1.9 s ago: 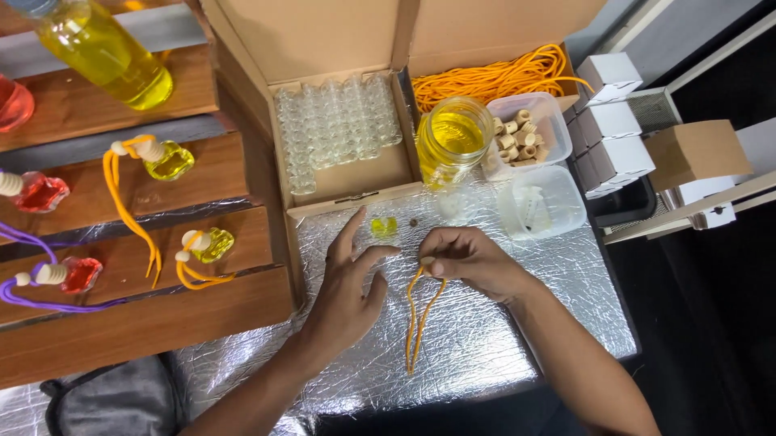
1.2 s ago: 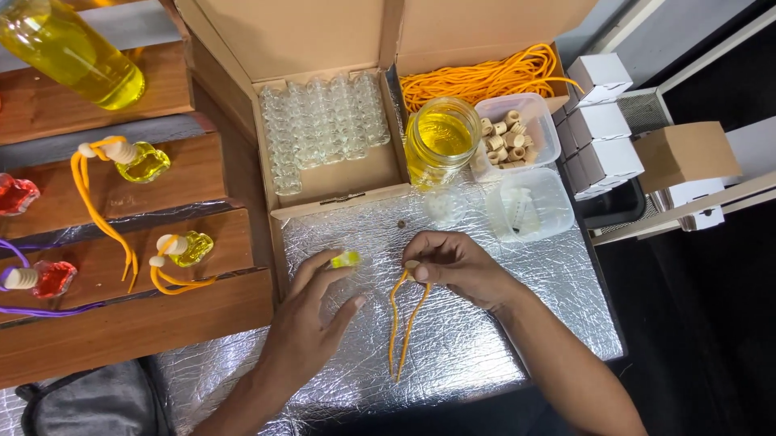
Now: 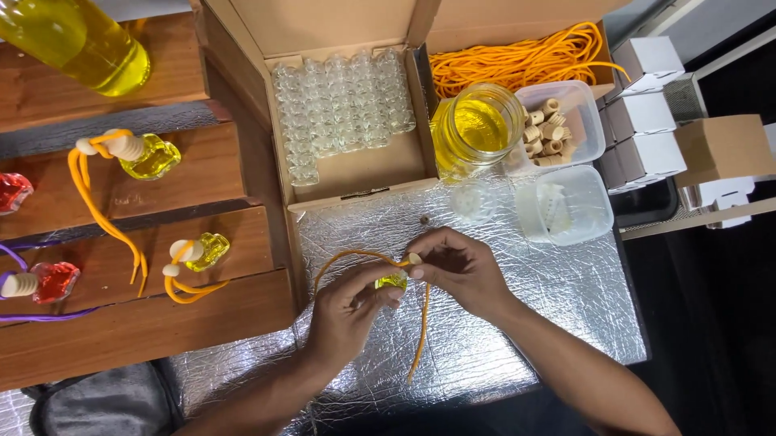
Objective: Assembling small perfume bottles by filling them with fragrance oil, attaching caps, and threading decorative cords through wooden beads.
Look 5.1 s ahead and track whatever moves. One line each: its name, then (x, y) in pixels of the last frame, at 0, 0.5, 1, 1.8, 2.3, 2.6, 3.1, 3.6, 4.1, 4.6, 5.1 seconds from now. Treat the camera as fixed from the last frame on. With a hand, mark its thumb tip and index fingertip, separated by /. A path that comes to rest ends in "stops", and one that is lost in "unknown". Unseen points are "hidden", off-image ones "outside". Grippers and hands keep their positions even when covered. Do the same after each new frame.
small glass bottle of yellow oil: (390, 281) (395, 282) (397, 280) (399, 280) (399, 288) (405, 286) (399, 285) (400, 287) (395, 294) (399, 298) (402, 295)
wooden bottle cap: (413, 259) (409, 264) (414, 261) (413, 261) (413, 268) (418, 266) (417, 266) (415, 271) (415, 276) stops
orange cord: (410, 269) (397, 271) (399, 266) (395, 265) (397, 271) (401, 269) (402, 269) (400, 274) (399, 276) stops
left hand: (394, 296)/(397, 269) (400, 294)/(394, 268) (385, 277)/(402, 273) (402, 288)/(409, 272) (397, 287)/(399, 277) (405, 294)/(408, 283) (393, 285)/(400, 274) (407, 304)/(408, 275) (399, 287)/(398, 278) (408, 296)/(425, 287) (400, 302)/(417, 283)
right hand: (412, 274)/(411, 256) (403, 273)/(402, 252) (407, 273)/(403, 251) (403, 274)/(402, 256) (403, 278)/(403, 260) (409, 277)/(409, 259) (406, 277)/(407, 261) (408, 285)/(409, 269) (402, 292)/(407, 279) (404, 292)/(402, 274) (411, 298)/(402, 274)

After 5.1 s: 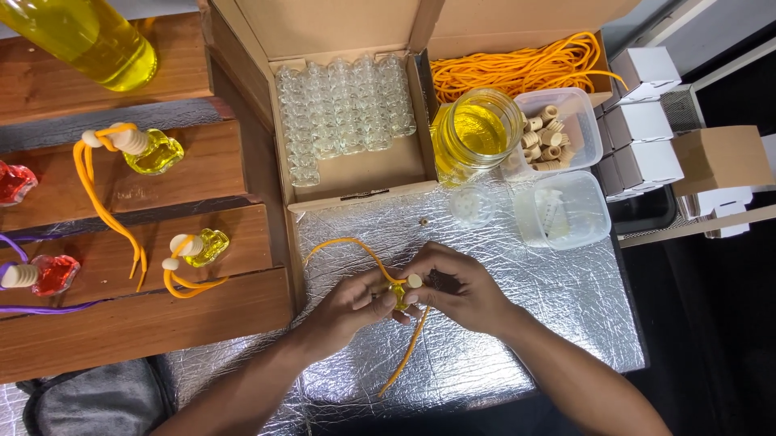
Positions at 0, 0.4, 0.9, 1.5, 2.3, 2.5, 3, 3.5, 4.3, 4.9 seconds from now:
small glass bottle of yellow oil: (399, 296) (394, 292) (390, 300) (391, 303) (391, 307) (391, 306) (390, 303) (397, 283) (398, 267) (399, 267)
wooden bottle cap: (415, 281) (413, 284) (411, 293) (410, 296) (410, 300) (410, 301) (409, 298) (407, 284) (412, 271) (410, 273)
orange cord: (395, 281) (395, 283) (394, 289) (393, 291) (392, 295) (391, 296) (390, 293) (391, 275) (404, 324) (398, 314)
left hand: (397, 303)/(415, 284) (403, 307)/(412, 287) (407, 313)/(407, 292) (408, 314)/(396, 306) (408, 318)/(389, 307) (407, 318)/(388, 307) (406, 315)/(387, 302) (380, 296)/(389, 287) (391, 366)/(421, 366) (400, 333)/(402, 330)
right hand: (409, 299)/(400, 275) (406, 299)/(401, 279) (403, 308)/(403, 292) (402, 312)/(404, 295) (402, 320)/(401, 297) (402, 318)/(398, 295) (401, 314)/(399, 291) (399, 295)/(396, 275) (405, 281)/(399, 262) (403, 283)/(398, 262)

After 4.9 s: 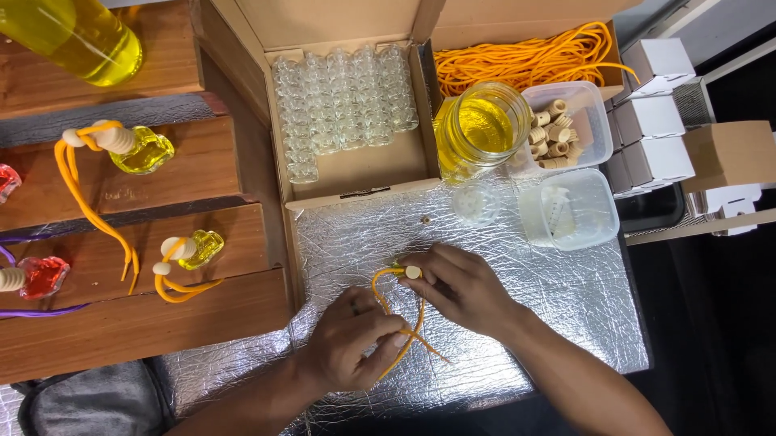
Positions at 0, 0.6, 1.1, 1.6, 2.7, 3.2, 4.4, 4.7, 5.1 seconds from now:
orange cord: (400, 317) (388, 317) (387, 300) (398, 282) (400, 296) (402, 295) (407, 312) (412, 319) (412, 321)
left hand: (402, 338)/(404, 334) (371, 293)/(387, 287) (370, 284)/(389, 284) (379, 297)/(378, 294) (401, 310)/(400, 310) (394, 306)/(402, 291) (398, 313)/(399, 312) (399, 310)/(403, 311) (397, 305)/(405, 312)
right hand: (405, 285)/(400, 263) (409, 368)/(403, 345) (401, 345)/(406, 336) (428, 292)/(431, 285) (409, 308)/(408, 300) (409, 306)/(410, 300) (409, 301)/(394, 289) (408, 300)/(400, 293) (408, 301)/(401, 295)

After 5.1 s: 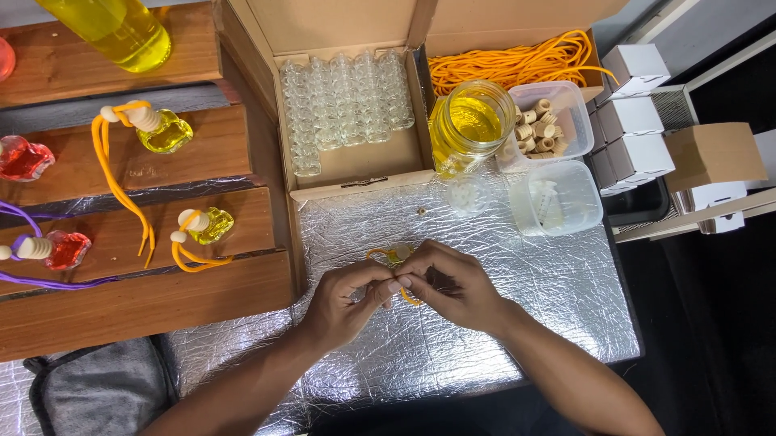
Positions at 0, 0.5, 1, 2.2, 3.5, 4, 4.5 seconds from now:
left hand: (394, 283)/(401, 291) (392, 280)/(397, 289) (397, 283)/(400, 289) (389, 281)/(397, 282) stops
right hand: (403, 277)/(396, 271) (402, 277)/(388, 268) (404, 276)/(396, 272) (408, 276)/(394, 268) (444, 246)/(439, 235) (430, 240)/(424, 211) (424, 234)/(417, 215)

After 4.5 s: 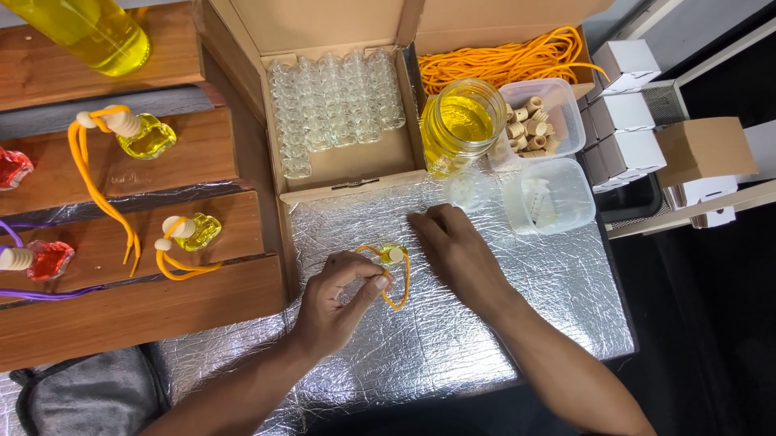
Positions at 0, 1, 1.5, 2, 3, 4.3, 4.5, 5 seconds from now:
orange cord: (398, 288) (393, 300) (390, 313) (389, 313) (388, 310) (395, 301) (395, 301) (395, 281)
small dark wooden bead: (410, 228) (403, 266) hidden hidden hidden hidden hidden hidden
right hand: (418, 235)/(411, 216) (404, 271)/(394, 263) (391, 291)/(381, 283) (389, 295)/(384, 287) (390, 286)/(390, 286) (398, 282)/(402, 277) (401, 282)/(405, 277) (409, 283)/(411, 272)

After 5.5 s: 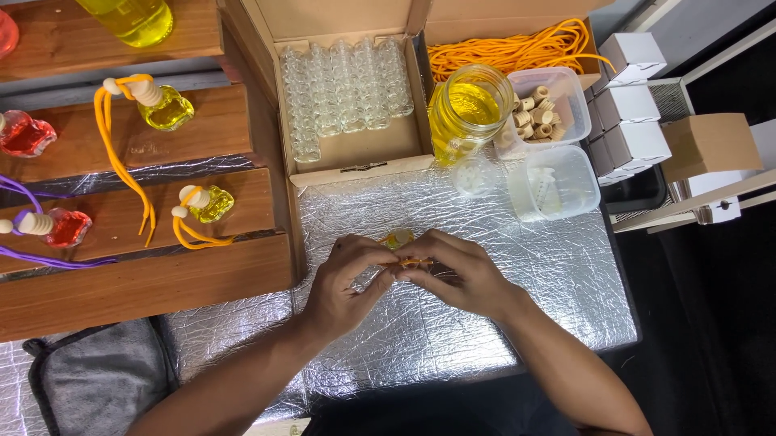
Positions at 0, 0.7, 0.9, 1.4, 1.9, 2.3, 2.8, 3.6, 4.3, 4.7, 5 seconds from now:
small glass bottle of yellow oil: (398, 240) (398, 240) (398, 240) (398, 240) (398, 240) (398, 240) (398, 240) (398, 240) (398, 240) (394, 251) (393, 255)
orange cord: (411, 262) (414, 258) (423, 254) (443, 245) (449, 277) (448, 269) (427, 256) (425, 268) (437, 277) (415, 259) (422, 271)
right hand: (401, 271)/(393, 256) (429, 253)/(426, 253) (446, 246)/(445, 244) (480, 234)/(483, 233) (439, 314)/(422, 272) (521, 347)/(442, 274) (417, 254)/(412, 246) (404, 262)/(417, 276) (416, 268)/(430, 285) (422, 258)/(440, 282) (413, 247)/(429, 276)

